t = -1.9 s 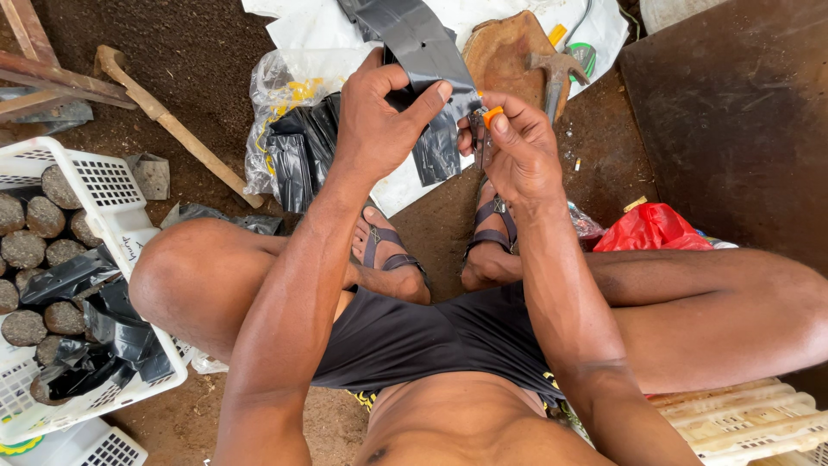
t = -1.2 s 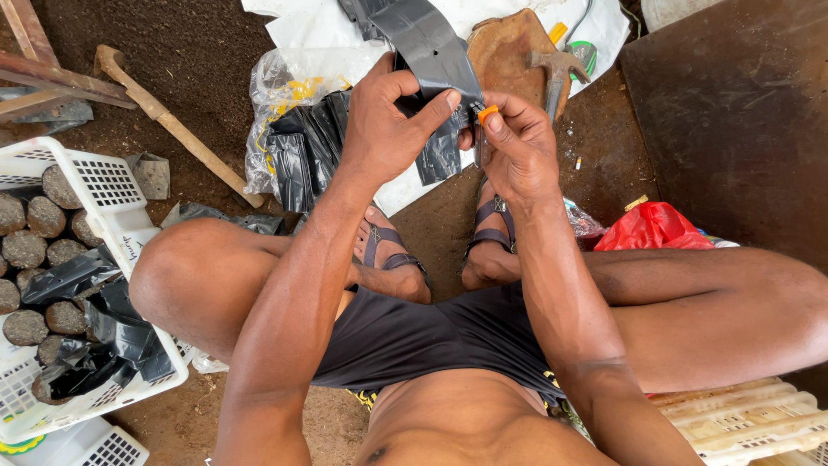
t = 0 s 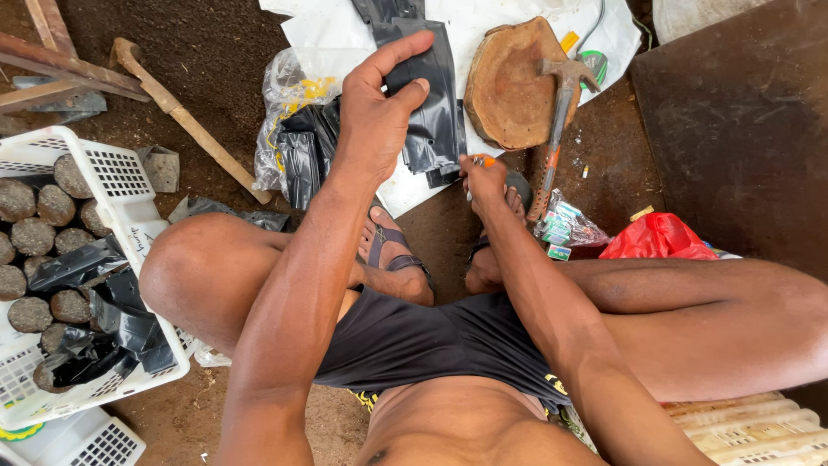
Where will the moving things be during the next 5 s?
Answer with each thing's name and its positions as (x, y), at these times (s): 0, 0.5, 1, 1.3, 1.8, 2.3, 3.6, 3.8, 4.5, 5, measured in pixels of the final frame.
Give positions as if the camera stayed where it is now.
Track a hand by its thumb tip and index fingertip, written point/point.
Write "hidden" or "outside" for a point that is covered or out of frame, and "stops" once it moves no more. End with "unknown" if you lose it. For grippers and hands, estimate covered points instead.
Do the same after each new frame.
orange and metal stapler: (481, 163) (496, 114) (518, 116) (527, 121) (531, 134) (571, 122) (485, 129) (472, 127) (477, 126) (480, 123)
stack of black plastic bags: (431, 104) (439, 77) (456, 86) (458, 79) (452, 81) (450, 76) (349, 38) (341, 42) (349, 46) (362, 51)
black plastic bag: (442, 175) (441, 154) stops
black plastic bag: hidden hidden hidden hidden (502, 89) (526, 96) (437, 54) (437, 56) (442, 67) (448, 67)
left hand: (427, 86)/(430, 40) (446, 89)/(363, 16) (447, 86)/(463, 92) (454, 100)/(457, 75) (453, 95)/(465, 89) (455, 100)/(469, 84) (418, 63)/(360, 23) (413, 59)/(348, 31) (421, 65)/(361, 32) (435, 74)/(379, 38)
right hand: (460, 156)/(467, 162) (448, 108)/(466, 111) (468, 100)/(484, 109) (477, 102)/(497, 112) (479, 121)/(502, 122) (538, 102)/(544, 78) (497, 128)/(473, 97) (485, 138)/(474, 110) (487, 128)/(473, 99) (486, 125)/(477, 100)

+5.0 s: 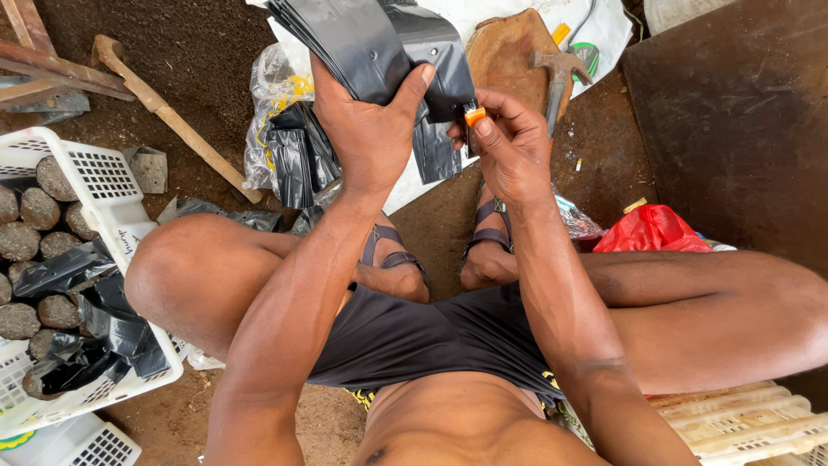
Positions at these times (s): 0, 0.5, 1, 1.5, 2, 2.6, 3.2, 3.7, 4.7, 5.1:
orange and metal stapler: (474, 119) (477, 114) (499, 111) (479, 144) (523, 97) (578, 108) (526, 108) (547, 125) (583, 126) (523, 112)
stack of black plastic bags: (352, 47) (360, 49) (354, 51) (385, 60) (439, 65) (428, 70) (423, 64) (433, 64) (447, 77) (430, 68)
black plastic bag: (440, 62) (445, 64) (447, 77) (438, 156) (437, 164) (437, 164) hidden hidden hidden hidden
left hand: (427, 69)/(369, 33) (433, 71)/(375, 37) (410, 61)/(378, 39) (392, 56)/(401, 41) (410, 69)/(433, 59) (435, 84)/(450, 71) (446, 89)/(444, 66) (448, 80)/(453, 59) (455, 105)/(466, 97) (465, 106)/(455, 76)
right hand: (480, 121)/(470, 95) (482, 115)/(472, 97) (474, 103)/(480, 108) (460, 130)/(463, 136) (465, 90)/(489, 87) (545, 98)/(551, 64) (489, 101)/(498, 84) (516, 134)/(516, 103) (555, 123)/(553, 106) (489, 112)/(490, 89)

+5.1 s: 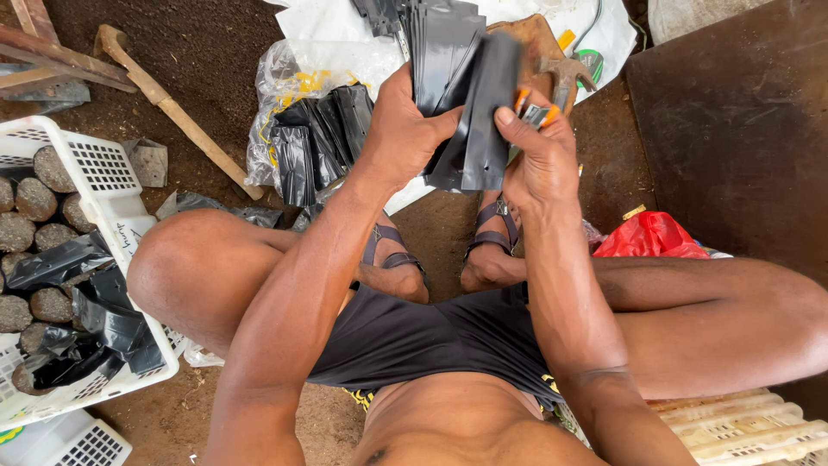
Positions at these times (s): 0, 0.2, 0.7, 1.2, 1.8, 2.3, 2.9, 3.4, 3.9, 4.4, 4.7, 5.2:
orange and metal stapler: (533, 114) (524, 117) (533, 124) (550, 126) (537, 121) (548, 133) (532, 120) (535, 124) (548, 135) (527, 125) stops
stack of black plastic bags: (442, 67) (437, 65) (438, 64) (444, 62) (432, 60) (425, 58) (431, 66) (441, 70) (424, 62) (437, 65) stops
left hand: (476, 106)/(467, 76) (474, 104)/(457, 74) (459, 82)/(463, 74) (453, 88)/(459, 71) (465, 103)/(450, 70) (445, 82)/(448, 71) (470, 104)/(451, 77) (467, 101)/(458, 72) (438, 84)/(437, 67) (474, 104)/(456, 73) (451, 74)/(453, 68) (469, 102)/(456, 74)
right hand: (500, 113)/(501, 90) (499, 113)/(493, 96) (507, 111)/(509, 88) (524, 115)/(535, 87) (505, 114)/(508, 90) (523, 122)/(523, 108) (504, 104)/(506, 92) (508, 108)/(513, 96) (520, 121)/(529, 90) (506, 107)/(503, 87) (517, 105)/(519, 78) (510, 106)/(510, 85)

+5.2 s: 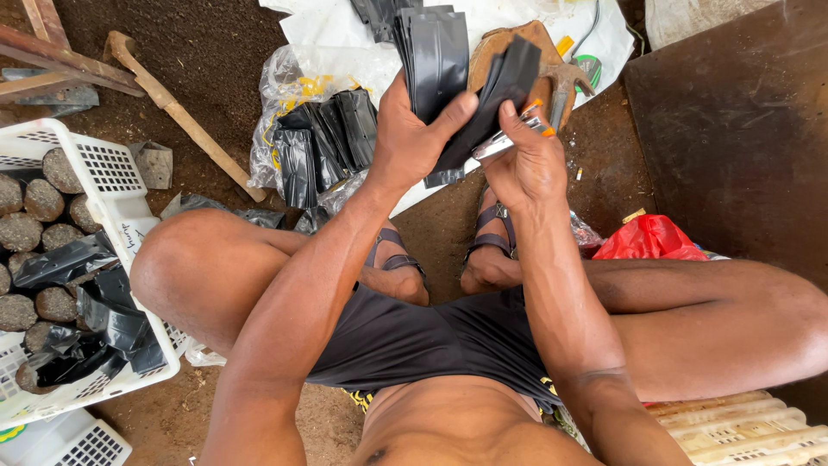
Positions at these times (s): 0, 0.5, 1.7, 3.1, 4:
orange and metal stapler: (527, 126) (571, 121) (509, 134) (509, 145) (516, 133)
stack of black plastic bags: (436, 67) (517, 99) (438, 97) (420, 91) (430, 71)
left hand: (467, 103)/(455, 76) (429, 85)/(369, 20) (452, 102)/(467, 65) (439, 77)/(461, 74) (453, 102)/(446, 76)
right hand: (508, 107)/(508, 87) (529, 108)/(539, 84) (470, 135)/(471, 121) (484, 143)/(481, 115) (517, 137)/(502, 95)

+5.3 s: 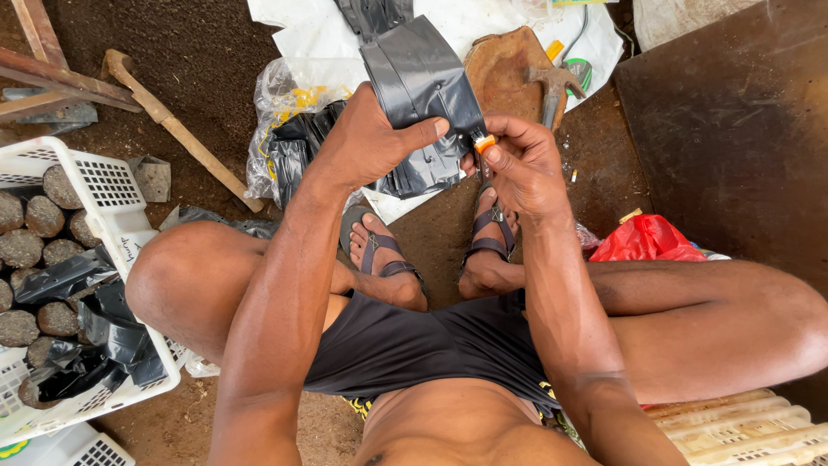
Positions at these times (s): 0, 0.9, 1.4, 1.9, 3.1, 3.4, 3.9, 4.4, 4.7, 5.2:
orange and metal stapler: (484, 149) (507, 124) (473, 152) (478, 145) (515, 141) (517, 140) (542, 135) (527, 139) (516, 136) (496, 137)
stack of black plastic bags: (420, 80) (400, 85) (394, 80) (397, 71) (416, 81) (423, 85) (418, 75) (420, 113) (443, 123) (402, 75)
black plastic bag: (455, 93) (462, 67) (434, 171) stops
left hand: (446, 128)/(435, 109) (430, 109)/(439, 94) (422, 95)/(410, 105) (430, 92)/(415, 88) (444, 112)/(428, 102) (445, 115)/(435, 100) (445, 110)/(441, 111) (427, 119)/(418, 114) (458, 151)/(457, 128) (427, 91)/(418, 90)
right hand: (488, 151)/(477, 128) (477, 118)/(481, 125) (476, 132)/(467, 118) (484, 147)/(470, 122) (478, 130)/(477, 140) (480, 133)/(482, 126) (504, 121)/(509, 112) (475, 144)/(482, 129) (466, 143)/(486, 135) (502, 134)/(477, 101)

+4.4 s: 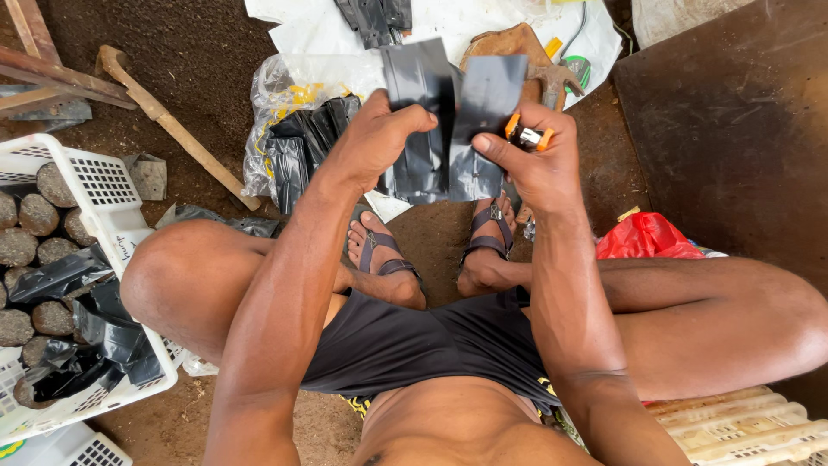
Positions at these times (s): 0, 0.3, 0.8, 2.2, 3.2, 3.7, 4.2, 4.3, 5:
orange and metal stapler: (527, 136) (516, 133) (496, 134) (484, 133) (483, 121) (518, 118) (485, 132) (484, 134) (484, 127)
stack of black plastic bags: (419, 110) (443, 119) (402, 71) (411, 73) (396, 74) (404, 74) (398, 63) (399, 64) (406, 68)
left hand: (427, 116)/(417, 111) (457, 147)/(457, 125) (427, 87)/(418, 86) (438, 98)/(428, 94) (437, 90)/(408, 113) (429, 94)/(423, 80) (423, 80)/(415, 71) (427, 82)/(417, 71) (435, 89)/(427, 82)
right hand: (475, 141)/(482, 126) (465, 140)/(486, 132) (501, 131)/(477, 98) (491, 125)/(474, 116) (452, 122)/(457, 118) (480, 116)/(487, 111) (491, 133)/(470, 112) (492, 131)/(472, 112) (494, 120)/(474, 109)

